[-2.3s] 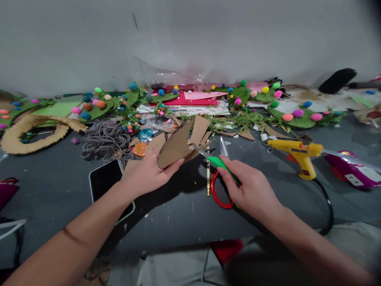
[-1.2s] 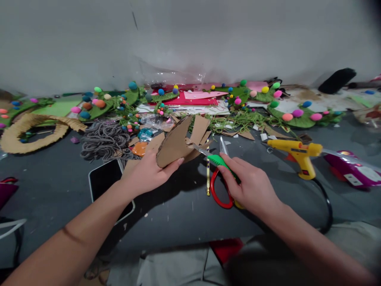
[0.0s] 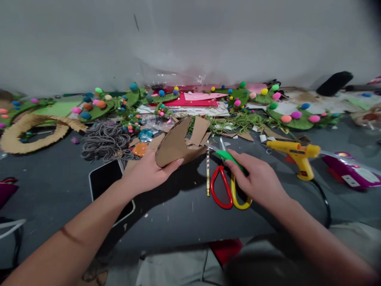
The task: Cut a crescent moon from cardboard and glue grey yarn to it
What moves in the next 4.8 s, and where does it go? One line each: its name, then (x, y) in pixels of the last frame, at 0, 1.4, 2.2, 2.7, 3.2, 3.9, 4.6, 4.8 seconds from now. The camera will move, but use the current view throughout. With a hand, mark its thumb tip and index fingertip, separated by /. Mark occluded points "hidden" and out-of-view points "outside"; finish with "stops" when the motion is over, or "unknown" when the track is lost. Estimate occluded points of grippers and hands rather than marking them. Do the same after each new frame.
cardboard crescent moon: (174, 146) (169, 162) (162, 169) (157, 171) (162, 171) (154, 170) (180, 171) (177, 173)
green utility knife: (227, 157) (219, 162) (208, 161) (203, 167) (215, 155) (241, 145) (234, 151) (246, 149)
left hand: (182, 161)/(182, 147) (170, 140)/(178, 135) (179, 153)/(179, 149) (175, 151)/(181, 143) (179, 153)/(184, 146) (174, 148)/(181, 143) (182, 143)/(184, 138) (183, 138)/(183, 134)
right hand: (229, 163)/(225, 153) (222, 171)/(213, 154) (214, 170)/(212, 151) (209, 177)/(203, 158) (218, 166)/(215, 148) (240, 155)/(237, 137) (231, 158)/(231, 145) (243, 156)/(242, 145)

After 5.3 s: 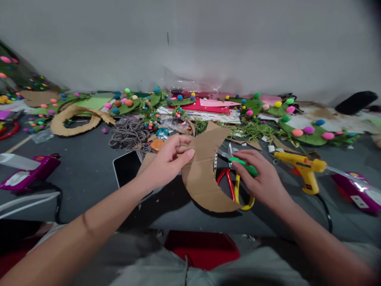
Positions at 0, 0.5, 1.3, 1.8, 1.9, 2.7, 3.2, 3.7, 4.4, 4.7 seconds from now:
cardboard crescent moon: (199, 171) (199, 186) (197, 184) (194, 182) (195, 181) (195, 192) (197, 191) (199, 191) (163, 161) (162, 137)
green utility knife: (243, 164) (220, 155) (220, 155) (220, 155) (220, 155) (220, 155) (220, 155) (220, 155) (220, 155) (237, 162)
left hand: (196, 152)/(192, 146) (196, 176)/(191, 167) (194, 173)/(187, 165) (189, 170)/(184, 163) (187, 168)/(182, 161) (191, 170)/(185, 164) (191, 171)/(186, 165) (195, 174)/(189, 168) (168, 153)/(172, 148) (157, 151)/(166, 145)
right hand: (235, 163)/(232, 156) (211, 163)/(215, 170) (206, 174)/(209, 181) (218, 163)/(225, 175) (224, 155)/(235, 171) (214, 166)/(217, 177) (206, 172)/(210, 180) (212, 170)/(214, 179) (241, 155)/(242, 157) (238, 166)/(241, 162)

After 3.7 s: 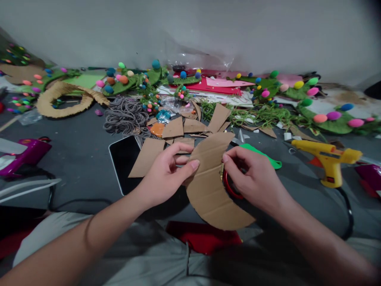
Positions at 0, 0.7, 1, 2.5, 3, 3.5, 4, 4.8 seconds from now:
cardboard crescent moon: (207, 181) (165, 147) (163, 118) (172, 128) (172, 130) (172, 129) (171, 129) (168, 130)
green utility knife: (257, 153) (257, 153) (251, 150) (216, 151) (235, 142) (221, 148) (224, 148) (229, 150)
left hand: (203, 162)/(196, 155) (170, 137)/(175, 132) (158, 135)/(168, 128) (181, 153)/(186, 141) (181, 153)/(182, 147) stops
right hand: (223, 158)/(224, 168) (256, 141)/(257, 144) (250, 154)/(252, 150) (220, 160)/(216, 150) (238, 150)/(231, 144) (225, 158)/(223, 147) (228, 158)/(226, 146) (232, 156)/(229, 150)

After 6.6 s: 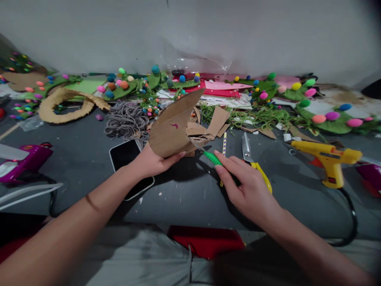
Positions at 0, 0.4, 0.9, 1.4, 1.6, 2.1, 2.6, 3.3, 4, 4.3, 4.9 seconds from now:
cardboard crescent moon: (170, 133) (175, 138) (184, 158) (182, 148) (182, 145) (192, 155) (192, 157) (192, 162) (180, 148) (184, 151) (179, 142)
green utility knife: (214, 159) (223, 157) (218, 168) (241, 146) stops
left hand: (184, 155)/(184, 146) (183, 156)/(183, 147) (179, 160)/(182, 158) (184, 156)/(182, 155) (187, 166)/(187, 164) (188, 181)/(194, 173) unknown
right hand: (219, 169)/(213, 152) (227, 165)/(217, 154) (224, 178)/(215, 162) (238, 155)/(239, 140) (226, 161)/(217, 152) (213, 182)/(209, 189) (240, 156)/(242, 166) (205, 195)/(209, 204) (225, 160)/(224, 163) (209, 187)/(213, 196) (232, 159)/(247, 179)

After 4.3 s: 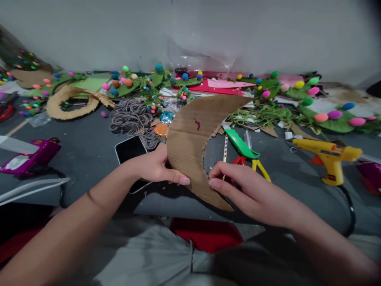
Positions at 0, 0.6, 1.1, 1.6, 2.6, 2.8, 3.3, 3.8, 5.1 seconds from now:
cardboard crescent moon: (188, 147) (183, 138) (189, 151) (190, 155) (203, 149) (208, 136) (190, 149) (188, 157) (174, 144)
green utility knife: (239, 144) (239, 144) (239, 144) (239, 144) (239, 144) (239, 144) (239, 144) (243, 140) (266, 132)
red and yellow scissors: (250, 162) (250, 162) (250, 162) (250, 162) (250, 162) (250, 162) (250, 162) (250, 162) (258, 162)
left hand: (187, 184)/(191, 173) (184, 182)/(185, 172) (189, 181)/(184, 176) (190, 184)/(178, 181) (194, 139)/(192, 170) (185, 141)/(176, 141) (193, 141)/(192, 138) (196, 152)/(193, 150) (174, 133)/(173, 123)
right hand: (211, 181)/(215, 189) (234, 154)/(248, 173) (216, 183)/(227, 195) (226, 176)/(226, 184) (238, 166)/(223, 155) (259, 145)/(253, 135) (246, 142)/(244, 144) (242, 147)/(245, 145) (260, 173)/(260, 167)

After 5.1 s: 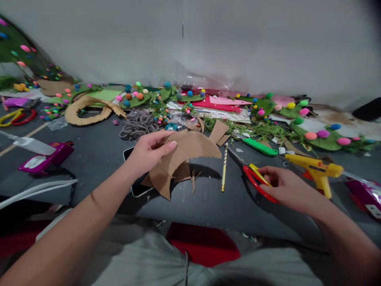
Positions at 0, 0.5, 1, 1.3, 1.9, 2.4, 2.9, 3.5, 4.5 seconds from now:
cardboard crescent moon: (179, 153) (181, 152) (182, 152) (182, 151) (181, 152) (182, 155) (182, 155) (184, 157) (185, 158)
red and yellow scissors: (251, 173) (251, 173) (251, 179) (250, 179) (251, 181) (251, 182) (250, 182) (254, 183) (259, 184)
right hand: (255, 184)/(256, 179) (241, 186)/(255, 180) (237, 186)/(251, 184) (237, 187)/(252, 187) (238, 188)/(256, 191) (240, 191)/(258, 190) (239, 189)/(261, 192) (243, 191)/(262, 191) (243, 190)/(265, 191)

